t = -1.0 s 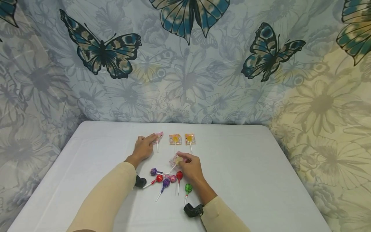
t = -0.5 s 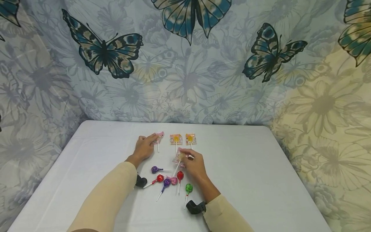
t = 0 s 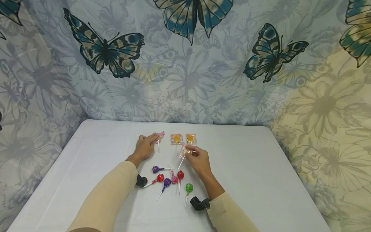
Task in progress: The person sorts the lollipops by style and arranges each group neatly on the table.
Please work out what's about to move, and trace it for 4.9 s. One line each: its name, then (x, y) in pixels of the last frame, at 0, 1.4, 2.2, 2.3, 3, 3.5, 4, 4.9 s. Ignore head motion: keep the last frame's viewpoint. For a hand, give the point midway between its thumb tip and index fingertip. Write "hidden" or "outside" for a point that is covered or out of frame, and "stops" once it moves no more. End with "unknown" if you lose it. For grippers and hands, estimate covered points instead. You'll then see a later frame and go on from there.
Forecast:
flat lollipop in pink wrapper: (185, 151) (203, 138) stops
right hand: (191, 151) (210, 137) stops

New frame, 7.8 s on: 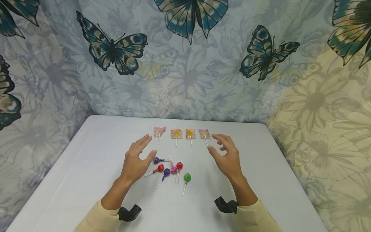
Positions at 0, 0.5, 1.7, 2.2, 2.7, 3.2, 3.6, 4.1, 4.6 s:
round purple lollipop: (157, 160) (157, 160) (157, 160) (156, 159) (156, 159) (156, 158) (156, 157) (155, 153) (153, 151)
left hand: (158, 145) (158, 152) (161, 156) (163, 158) (161, 158) (162, 157) (161, 156) (159, 152) (157, 149)
right hand: (216, 141) (208, 153) (194, 168) (192, 172) (192, 173) (192, 174) stops

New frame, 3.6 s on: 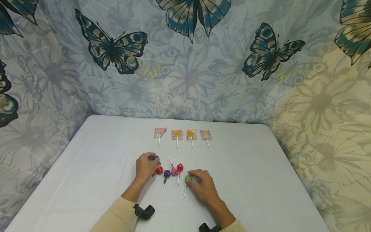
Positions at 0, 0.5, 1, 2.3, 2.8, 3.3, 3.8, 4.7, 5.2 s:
round purple lollipop: (156, 159) (155, 154) stops
round green lollipop: (188, 179) (188, 180) (188, 180) (188, 180) (188, 180) (188, 179) (191, 172) (180, 153) (172, 147)
left hand: (162, 157) (159, 153) stops
right hand: (193, 178) (192, 178) (192, 179) (192, 179) (193, 179) (193, 177) (196, 171) (185, 152) (176, 146)

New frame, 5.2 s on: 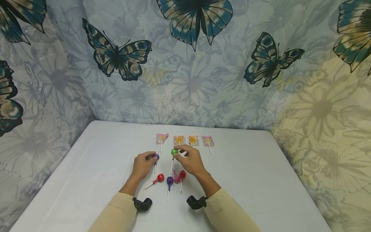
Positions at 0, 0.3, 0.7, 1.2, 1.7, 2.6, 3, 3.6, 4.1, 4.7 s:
round green lollipop: (174, 153) (171, 152) (169, 153) (167, 155) (166, 157) stops
right hand: (178, 152) (174, 151) (173, 151) (171, 154) (170, 157) (170, 157) (170, 157) (178, 151) (185, 155) (187, 166)

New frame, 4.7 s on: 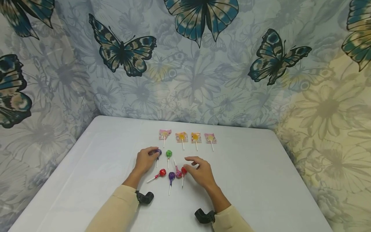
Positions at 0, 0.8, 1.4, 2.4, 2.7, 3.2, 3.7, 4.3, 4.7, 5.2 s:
round red lollipop: (184, 171) (184, 171) (184, 170) (187, 161) (187, 155) (186, 149) (184, 150) (181, 151) (178, 153) (177, 154)
right hand: (190, 163) (189, 168) (188, 170) (192, 160) (192, 153) (191, 147) (188, 147) (185, 149) (183, 151) (182, 152)

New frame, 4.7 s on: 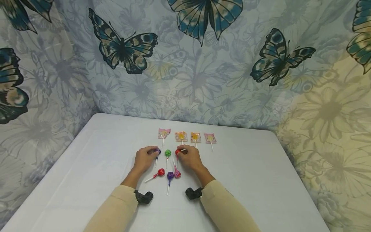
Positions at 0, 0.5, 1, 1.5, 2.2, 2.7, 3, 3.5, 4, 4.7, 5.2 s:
right hand: (182, 151) (181, 152) (182, 151) (182, 152) (185, 151) (189, 151) (191, 151) (193, 154) (193, 160) (186, 167) (183, 172)

